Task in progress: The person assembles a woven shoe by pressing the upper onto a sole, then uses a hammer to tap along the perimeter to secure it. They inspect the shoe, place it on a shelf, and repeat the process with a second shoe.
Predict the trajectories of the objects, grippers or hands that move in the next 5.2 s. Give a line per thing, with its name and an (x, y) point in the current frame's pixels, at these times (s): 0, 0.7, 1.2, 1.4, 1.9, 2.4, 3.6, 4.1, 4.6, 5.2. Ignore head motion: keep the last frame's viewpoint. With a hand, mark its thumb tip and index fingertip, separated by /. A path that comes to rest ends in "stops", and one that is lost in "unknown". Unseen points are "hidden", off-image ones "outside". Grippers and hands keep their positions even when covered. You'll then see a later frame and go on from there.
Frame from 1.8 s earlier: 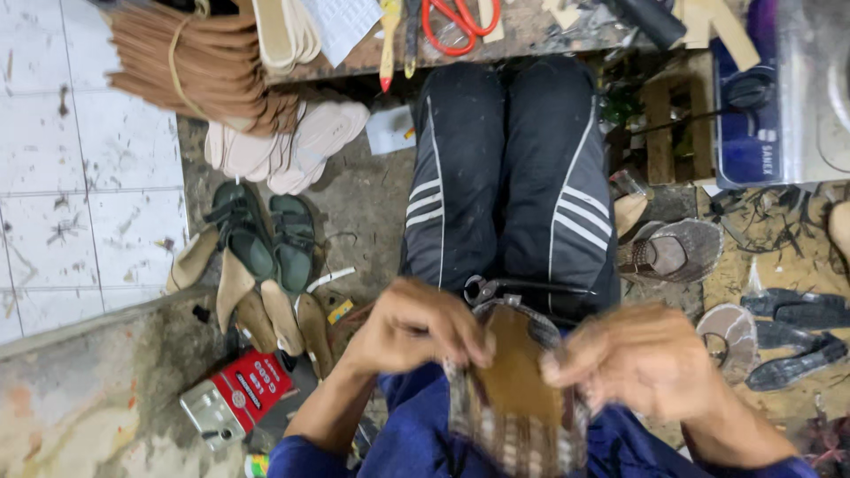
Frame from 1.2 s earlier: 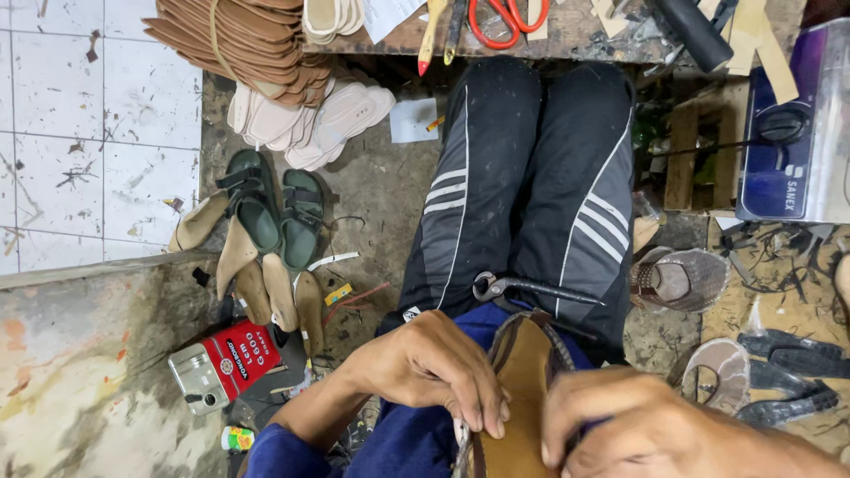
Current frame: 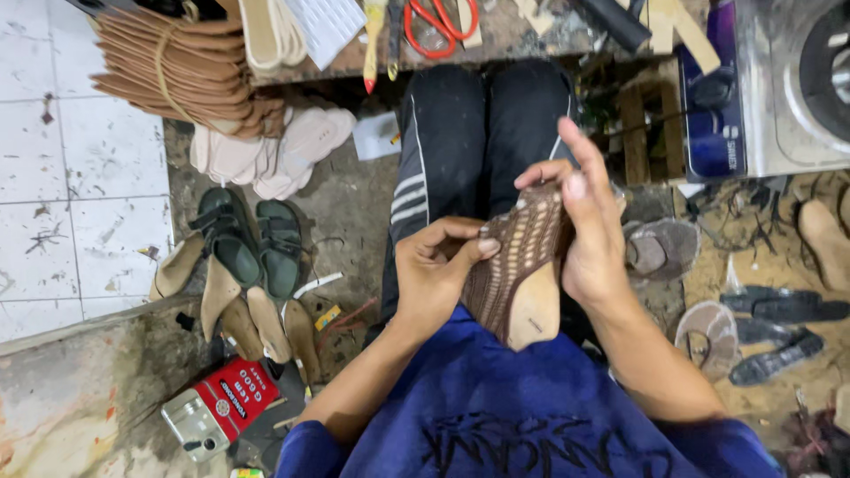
brown woven shoe on a last: (522, 266) (532, 278) (558, 300) (537, 260) (501, 233) (473, 243) (488, 210) (494, 163) (495, 172) (493, 171)
metal cobbler's pincers: (495, 272) (495, 272) (495, 272) (495, 272) (495, 272) (495, 272) hidden (497, 295) (592, 175) (568, 162)
left hand: (488, 243)/(486, 234) (506, 266)/(501, 263) (546, 326)/(526, 283) (530, 257)/(518, 229) (470, 252)/(455, 206) (451, 258)/(440, 217) (464, 168)/(457, 138) (496, 125)/(490, 88) (502, 117)/(508, 97) (502, 115)/(505, 93)
right hand: (568, 188)/(577, 128) (572, 203)/(579, 146) (681, 275)/(615, 154) (632, 156)/(573, 116) (547, 183)/(516, 176) (517, 211)/(507, 193) (503, 221)/(479, 213) (490, 302)/(501, 291) (582, 171)/(577, 172) (551, 155)/(558, 158)

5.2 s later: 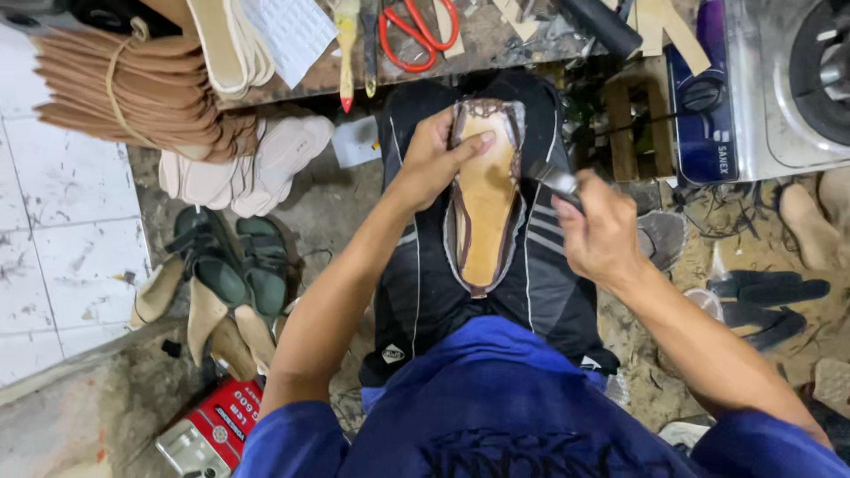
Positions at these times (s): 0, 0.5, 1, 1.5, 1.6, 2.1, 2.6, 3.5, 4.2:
brown woven shoe on a last: (485, 195) (493, 203) (486, 204) (528, 176) (531, 147) (526, 149) (531, 146) (520, 152) (503, 168)
metal cobbler's pincers: (564, 190) (500, 206) (567, 228) (654, 245) (677, 214) (714, 114) (708, 175) (659, 177) (637, 168)
left hand: (491, 137)/(494, 113) (429, 104)/(497, 111) (452, 131)/(477, 111) (550, 173)/(547, 107) (575, 151)/(583, 80) (587, 124)/(605, 86) (582, 152)/(598, 98) (575, 155)/(613, 97) (575, 156)/(608, 106)
right hand: (546, 186)/(553, 186) (519, 224)/(531, 210) (570, 228)/(568, 230) (604, 237)/(625, 245) (615, 209)/(640, 215) (615, 123)/(651, 120) (634, 208)/(632, 203) (603, 188)/(585, 195) (604, 196)/(617, 187)

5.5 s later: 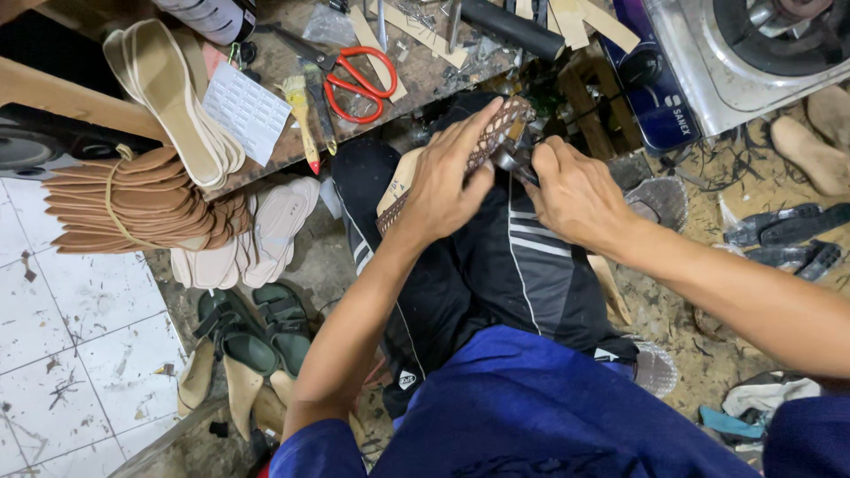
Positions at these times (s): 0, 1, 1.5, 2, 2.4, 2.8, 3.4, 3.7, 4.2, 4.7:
brown woven shoe on a last: (452, 170) (460, 183) (472, 179) (481, 173) (494, 182) (494, 186) (514, 183) (507, 190) (507, 200) (480, 237)
metal cobbler's pincers: (523, 169) (546, 167) (556, 154) (568, 148) (562, 156) (557, 167) (583, 164) (564, 172) (566, 182) (536, 348)
left hand: (488, 166)/(495, 96) (505, 159)/(510, 108) (517, 148)/(521, 105) (527, 141)/(532, 104) (532, 137)/(537, 109) (533, 140)/(542, 116) (544, 140)/(554, 117) (539, 139)/(543, 121) (549, 143)/(551, 126) (450, 161)/(469, 144)
right hand: (526, 182)/(543, 156) (546, 185)/(568, 164) (561, 175)/(583, 155) (566, 176)/(587, 157) (573, 179)/(586, 163) (550, 186)/(570, 170) (574, 184)/(566, 179) (553, 185)/(552, 186) (552, 194)/(553, 179) (563, 116)/(556, 128)

